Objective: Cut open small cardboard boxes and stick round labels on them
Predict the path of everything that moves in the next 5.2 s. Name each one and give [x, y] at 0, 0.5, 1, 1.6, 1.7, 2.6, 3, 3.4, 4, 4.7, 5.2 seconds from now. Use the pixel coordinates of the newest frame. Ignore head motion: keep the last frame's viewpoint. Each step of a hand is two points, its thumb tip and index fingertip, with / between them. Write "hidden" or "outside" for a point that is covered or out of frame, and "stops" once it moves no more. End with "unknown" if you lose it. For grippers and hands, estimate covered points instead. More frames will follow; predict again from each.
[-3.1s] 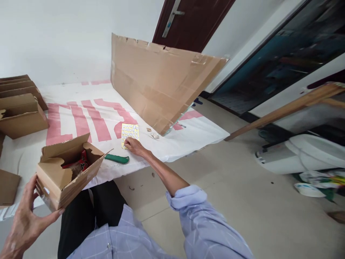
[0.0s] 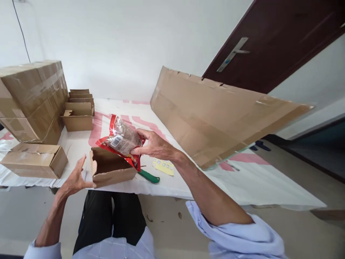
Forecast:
small cardboard box: [113, 167] [113, 167] [113, 167] [113, 167] [113, 167] [113, 167] [113, 167] [118, 167] [97, 143] [80, 127] [80, 116]
red snack packet: [122, 140] [122, 148] [105, 134] [102, 137] [101, 138] [103, 115] [102, 130] [89, 129] [83, 125] hidden hidden
right hand: [133, 151]/[134, 143] [125, 149]/[127, 145] [133, 140]/[122, 133] [115, 137]/[113, 135] [114, 136]/[112, 135] [117, 125]/[115, 116] [109, 130]/[111, 130] [125, 151]/[122, 145] [106, 134]/[111, 137] [125, 149]/[122, 145] [147, 176]/[145, 171]

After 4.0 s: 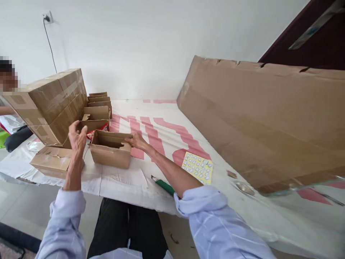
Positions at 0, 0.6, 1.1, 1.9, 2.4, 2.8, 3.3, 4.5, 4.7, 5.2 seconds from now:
small cardboard box: [111, 149] [96, 131] [96, 120] [96, 123] stops
small cardboard box: [53, 163] [53, 163] [53, 163] [76, 168] [107, 173] [114, 178] [114, 178] [114, 175] [115, 173] [117, 173]
green utility knife: [164, 186] [164, 186] [166, 187] [166, 189] [163, 182] [124, 178] [102, 173] [156, 183] [169, 203] [169, 203]
left hand: [85, 130]/[81, 127] [104, 138]/[100, 140] [113, 132]/[110, 127] [59, 166]/[55, 162] [91, 178]/[86, 163] [99, 186]/[93, 170] [100, 186]/[94, 169] [97, 178]/[98, 164] [100, 181]/[97, 161] [103, 186]/[99, 163]
right hand: [122, 140]/[127, 142] [142, 159]/[139, 153] [170, 191]/[167, 184] [171, 195]/[168, 188] [171, 188]/[165, 183] [132, 174]/[130, 175] [117, 168]/[119, 171] [163, 183]/[161, 180] [156, 176]/[153, 171] [132, 165]/[131, 169]

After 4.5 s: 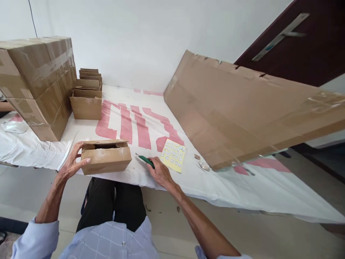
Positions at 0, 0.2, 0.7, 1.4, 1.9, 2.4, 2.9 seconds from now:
small cardboard box: [106, 157] [107, 154] [110, 155] [109, 156] [111, 157] stops
green utility knife: [146, 160] [156, 169] stops
left hand: [90, 159]/[89, 146] [93, 161]/[89, 143] [96, 166]/[91, 145] [97, 165]/[92, 145] [97, 158]/[95, 149] stops
right hand: [148, 163]/[146, 161] [143, 157]/[140, 153] [124, 147]/[122, 150] [130, 153]/[125, 156] [131, 156]/[126, 158] [135, 160]/[128, 160] [130, 155]/[128, 157]

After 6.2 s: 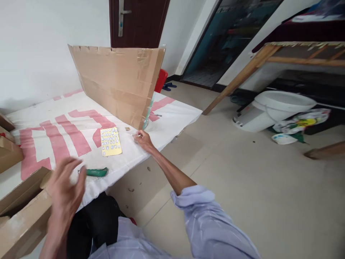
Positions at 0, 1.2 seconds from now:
crumpled wad of tape: [136, 136] [171, 152]
small brown tape scrap: [128, 129] [132, 147]
left hand: [82, 169]/[80, 162] [137, 147]/[139, 148]
right hand: [133, 136]/[136, 136] [157, 152]/[152, 155]

